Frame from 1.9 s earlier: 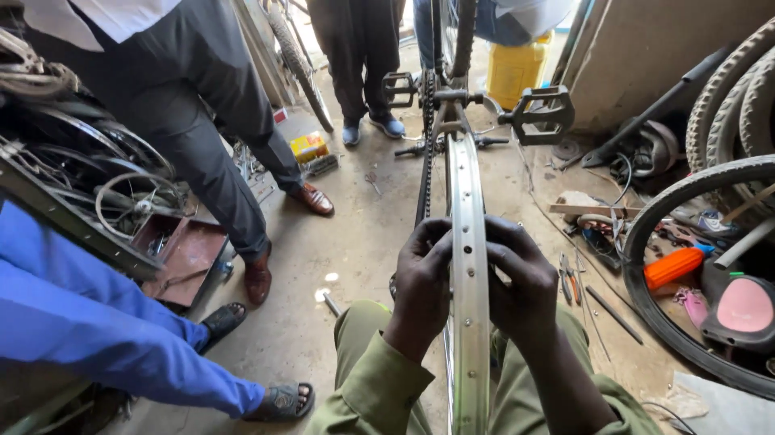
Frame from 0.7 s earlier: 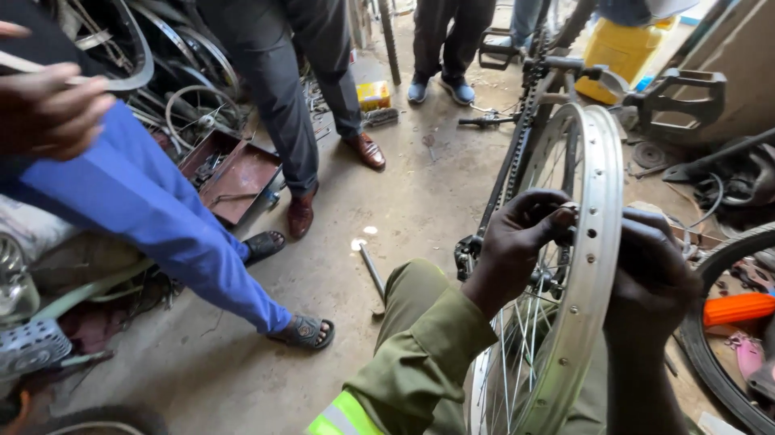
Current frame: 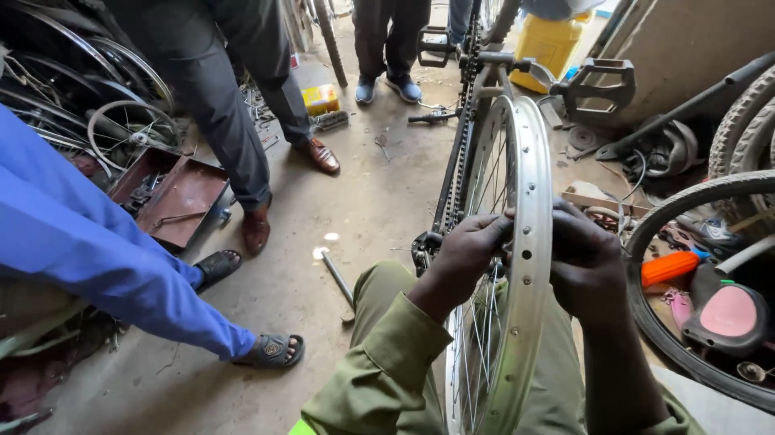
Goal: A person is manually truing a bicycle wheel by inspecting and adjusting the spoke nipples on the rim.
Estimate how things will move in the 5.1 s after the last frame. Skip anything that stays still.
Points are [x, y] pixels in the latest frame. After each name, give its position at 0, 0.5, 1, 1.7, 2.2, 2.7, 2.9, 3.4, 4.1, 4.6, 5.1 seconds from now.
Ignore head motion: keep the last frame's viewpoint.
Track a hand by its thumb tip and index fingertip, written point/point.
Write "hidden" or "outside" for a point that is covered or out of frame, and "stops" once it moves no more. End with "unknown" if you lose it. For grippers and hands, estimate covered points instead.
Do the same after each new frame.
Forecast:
silver bicycle wheel without tire: [509, 266] [525, 268] [525, 267] [523, 278] [526, 284] [514, 275] [495, 271] [532, 290] [530, 272] [519, 256] hidden
round metal spoke wrench: [506, 230] hidden hidden hidden hidden [578, 289] [567, 305] [534, 309] [532, 279] hidden hidden
left hand: [515, 202]/[516, 238] [528, 203]/[524, 242] [521, 211]/[532, 245] [530, 251]/[516, 280] [518, 250]/[534, 259] [468, 339]/[495, 339] [453, 358]/[459, 368] [514, 380]/[484, 307] [522, 385]/[490, 302] [518, 384]/[484, 306] unknown
right hand: [504, 259]/[516, 239] [519, 254]/[531, 231] [532, 273]/[526, 219] [528, 291]/[532, 236] [512, 285]/[525, 264] [593, 273]/[585, 276] [585, 286]/[571, 286] [534, 298]/[529, 306] [535, 272]/[529, 275] [516, 251]/[509, 251] [507, 239]/[505, 243]

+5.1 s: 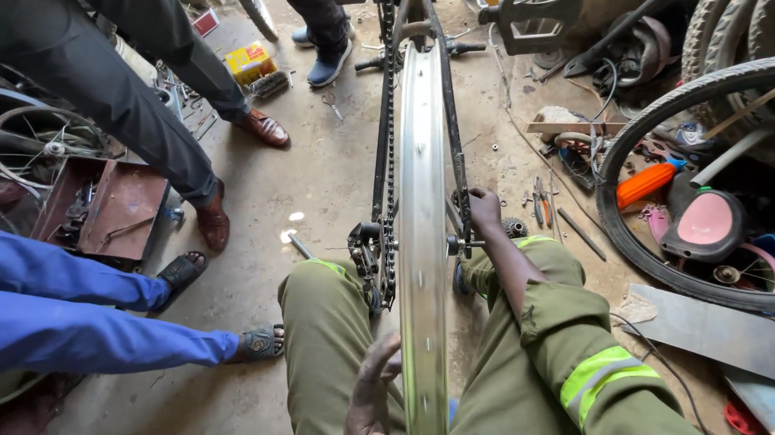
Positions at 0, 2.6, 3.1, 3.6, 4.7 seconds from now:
silver bicycle wheel without tire: hidden hidden hidden [414, 241] [423, 222]
right hand: [459, 193]/[459, 197] [436, 179]/[439, 184] [436, 173]/[442, 176] [456, 134]/[450, 132] [504, 156]/[500, 146]

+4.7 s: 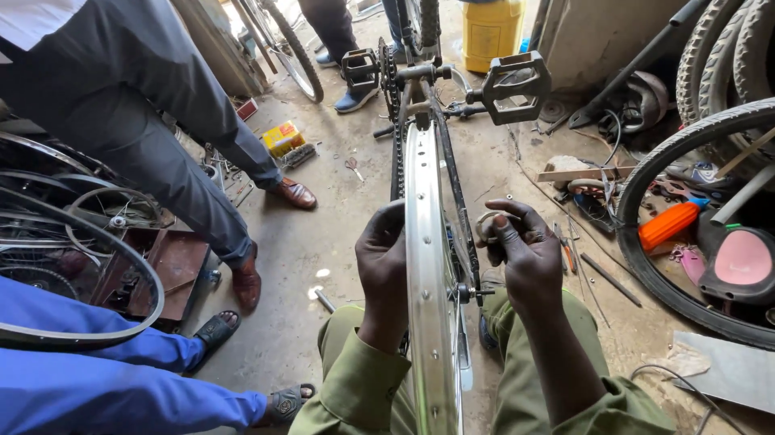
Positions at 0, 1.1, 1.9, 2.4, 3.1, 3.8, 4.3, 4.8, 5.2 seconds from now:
silver bicycle wheel without tire: [430, 278] [438, 290] [431, 288] [436, 288] [437, 289] [429, 289] [432, 296] [432, 313] [441, 312]
round metal spoke wrench: [489, 226] [452, 247] [448, 235] [457, 226] [453, 229] [437, 238] hidden hidden hidden
left hand: [418, 218]/[416, 204] [406, 239]/[408, 229] [399, 237]/[404, 228] [413, 236]/[414, 223] [413, 237]/[416, 225] [406, 251]/[406, 226] [423, 257]/[419, 231] [411, 265]/[424, 246] [437, 270]/[430, 253]
right hand: [496, 219]/[492, 211] [463, 240]/[465, 226] [448, 262]/[461, 219] [472, 232]/[458, 232] [473, 229]/[453, 226] [430, 235]/[415, 232] [435, 241]/[428, 237] [429, 268]/[425, 264] [447, 252]/[440, 247]

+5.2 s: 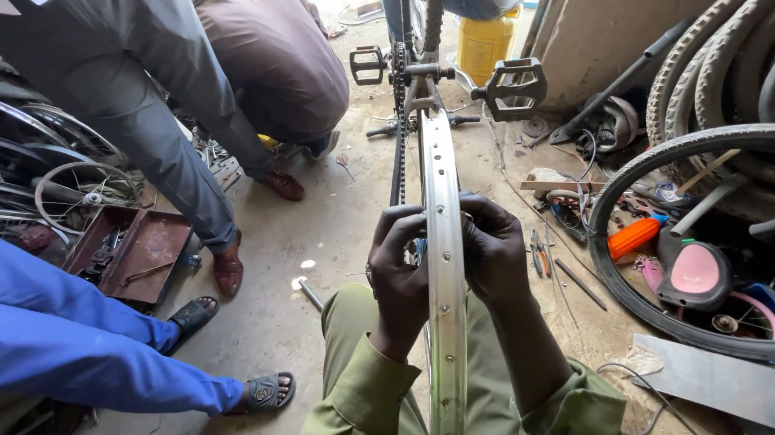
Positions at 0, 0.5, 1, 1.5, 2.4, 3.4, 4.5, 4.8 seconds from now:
round metal spoke wrench: hidden hidden hidden [458, 217] hidden [452, 228] [453, 239] [442, 231]
left hand: [443, 230]/[438, 213] [448, 230]/[439, 208] [454, 222]/[439, 206] [445, 219]/[439, 200] [451, 223]/[441, 208] [438, 222]/[440, 209] [442, 222]/[444, 213] [428, 224]/[456, 245]
right hand: [451, 218]/[444, 213] [454, 226]/[447, 218] [445, 211]/[439, 199] [442, 212]/[439, 205] [468, 225]/[464, 212] [469, 255]/[482, 225] [441, 254]/[468, 218] [439, 247]/[459, 227]

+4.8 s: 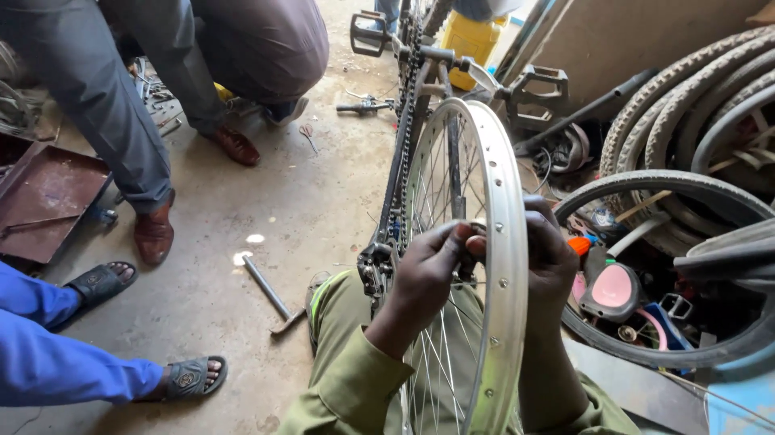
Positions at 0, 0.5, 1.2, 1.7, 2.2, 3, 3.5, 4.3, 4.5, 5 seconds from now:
silver bicycle wheel without tire: [472, 268] [482, 277] [476, 280] [476, 283] [481, 284] [490, 280] [490, 280] [479, 279] [476, 279] [470, 295]
round metal spoke wrench: [477, 230] [475, 239] hidden hidden hidden hidden [467, 243] [461, 242] [471, 260] [485, 286]
left hand: [466, 220]/[490, 247] [460, 228]/[483, 259] [463, 223]/[479, 251] [462, 232]/[469, 260] [462, 234]/[482, 259] [466, 238]/[485, 263] [458, 232]/[480, 263] [453, 233]/[470, 269] [470, 238]/[474, 266] [471, 251]/[480, 260]
right hand: [470, 246]/[495, 228] [466, 237]/[484, 229] [462, 265]/[476, 247] [463, 274]/[481, 274] [482, 258]/[490, 276] [473, 271]/[490, 273] [480, 251]/[493, 266] [467, 270]/[484, 265] [457, 287]/[474, 253] [470, 266]/[473, 261]

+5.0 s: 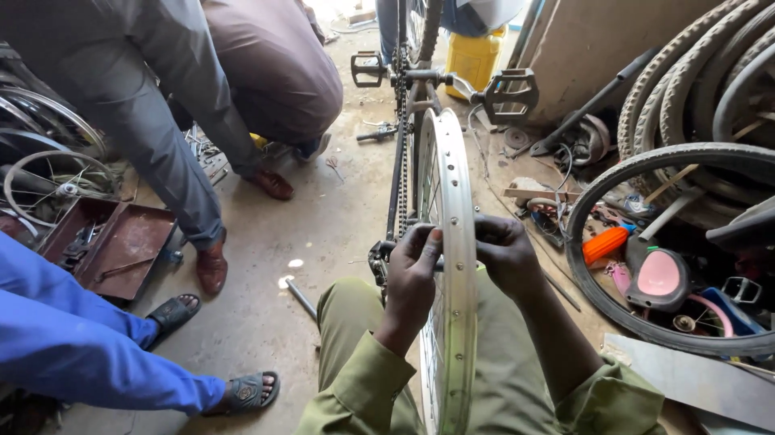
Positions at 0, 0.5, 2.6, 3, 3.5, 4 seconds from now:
round metal spoke wrench: [476, 264] [497, 284] [485, 289] stops
left hand: [443, 229]/[454, 236] [400, 356]/[416, 369] [403, 381]/[438, 351] [412, 374]/[414, 332] [449, 377]/[432, 303] [449, 375]/[430, 297]
right hand: [452, 244]/[452, 239] [494, 269]/[491, 276] [480, 288]/[477, 293] stops

